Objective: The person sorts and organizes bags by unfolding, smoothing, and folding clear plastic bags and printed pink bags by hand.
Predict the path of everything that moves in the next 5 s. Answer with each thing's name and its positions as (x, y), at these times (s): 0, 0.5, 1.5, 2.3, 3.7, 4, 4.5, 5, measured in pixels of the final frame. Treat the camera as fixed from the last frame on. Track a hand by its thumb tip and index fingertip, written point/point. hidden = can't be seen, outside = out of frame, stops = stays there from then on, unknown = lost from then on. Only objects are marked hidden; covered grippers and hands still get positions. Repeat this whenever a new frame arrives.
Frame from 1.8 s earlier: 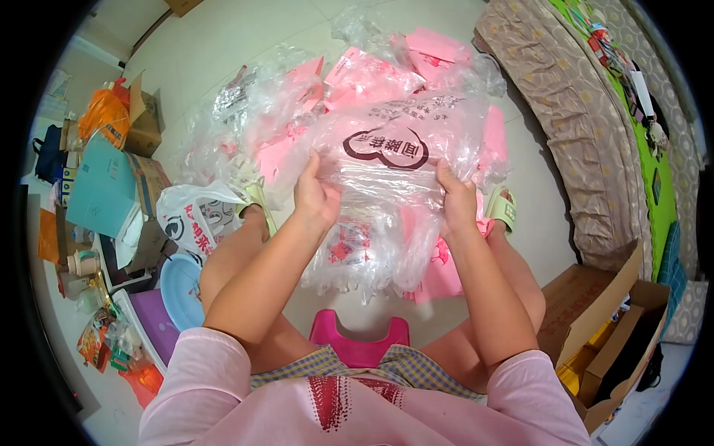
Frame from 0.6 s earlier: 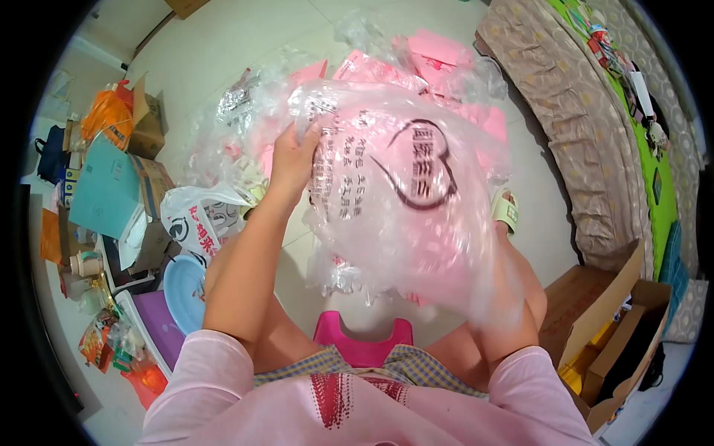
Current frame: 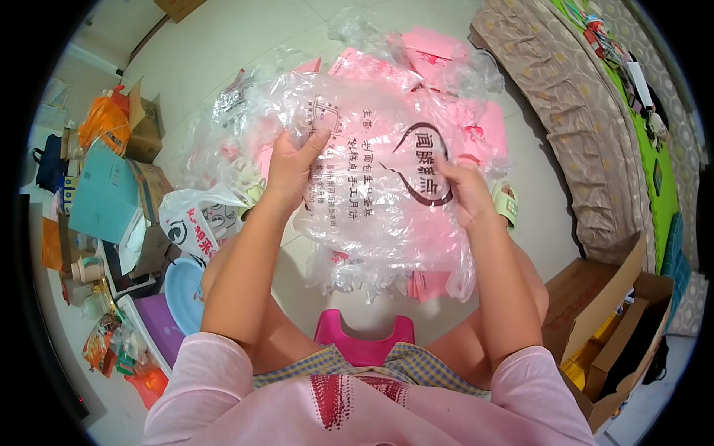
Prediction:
clear plastic bag with dark heart logo: (377, 176) (379, 178) (378, 163) (392, 169) (443, 164) (373, 169) (372, 165) (371, 213)
left hand: (327, 125)/(329, 117) (338, 151)/(344, 147) (346, 150)/(355, 150) (365, 157)/(373, 154) (404, 142)/(393, 130) (294, 122)/(314, 128) (281, 123)/(300, 127) (346, 155)/(356, 157)
right hand: (434, 155)/(425, 158) (456, 142)/(463, 145) (455, 147)/(462, 149) (433, 160)/(439, 158) (511, 137)/(496, 148) (454, 132)/(441, 143) (465, 131)/(450, 149) (425, 159)/(455, 120)

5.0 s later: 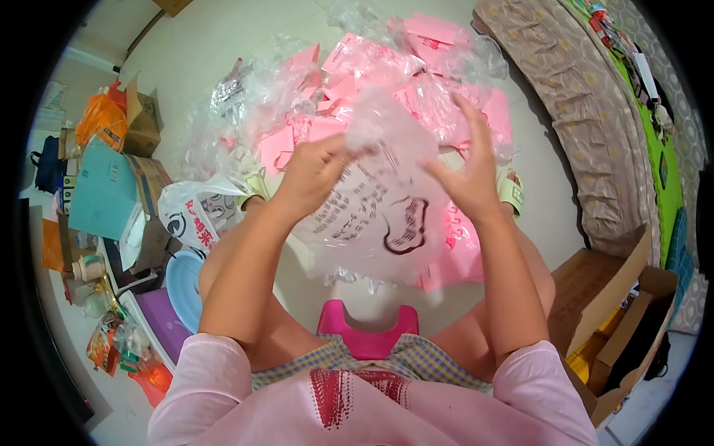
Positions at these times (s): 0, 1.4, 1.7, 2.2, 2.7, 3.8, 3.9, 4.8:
clear plastic bag with dark heart logo: (374, 201) (364, 228) (366, 228) (361, 222) (356, 232) (355, 228) (354, 225) (340, 236)
plain crumpled clear plastic bag: hidden hidden (352, 155) (352, 155) (352, 155) (352, 155) (352, 155) (365, 140)
left hand: (346, 139)/(357, 142) (310, 213)/(321, 194) (318, 216)/(333, 197) (332, 220)/(334, 190) (325, 247)/(344, 206) (340, 219)/(347, 207) (345, 210)/(349, 201) (337, 143)/(332, 129)
right hand: (430, 143)/(463, 102) (418, 226)/(420, 211) (412, 224)/(418, 223) (392, 216)/(392, 189) (393, 226)/(380, 195) (387, 249)/(386, 245) (376, 234)/(375, 229) (403, 131)/(397, 134)

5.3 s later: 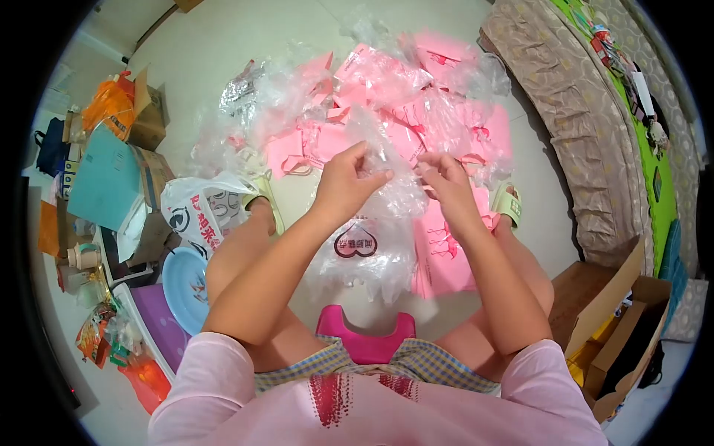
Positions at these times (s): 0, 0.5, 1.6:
plain crumpled clear plastic bag: (386, 169) (412, 157) (398, 215)
left hand: (390, 181)/(386, 157) (373, 196)/(381, 188) (382, 155)/(377, 155)
right hand: (422, 164)/(419, 158) (447, 149)/(437, 144) (405, 184)/(407, 173)

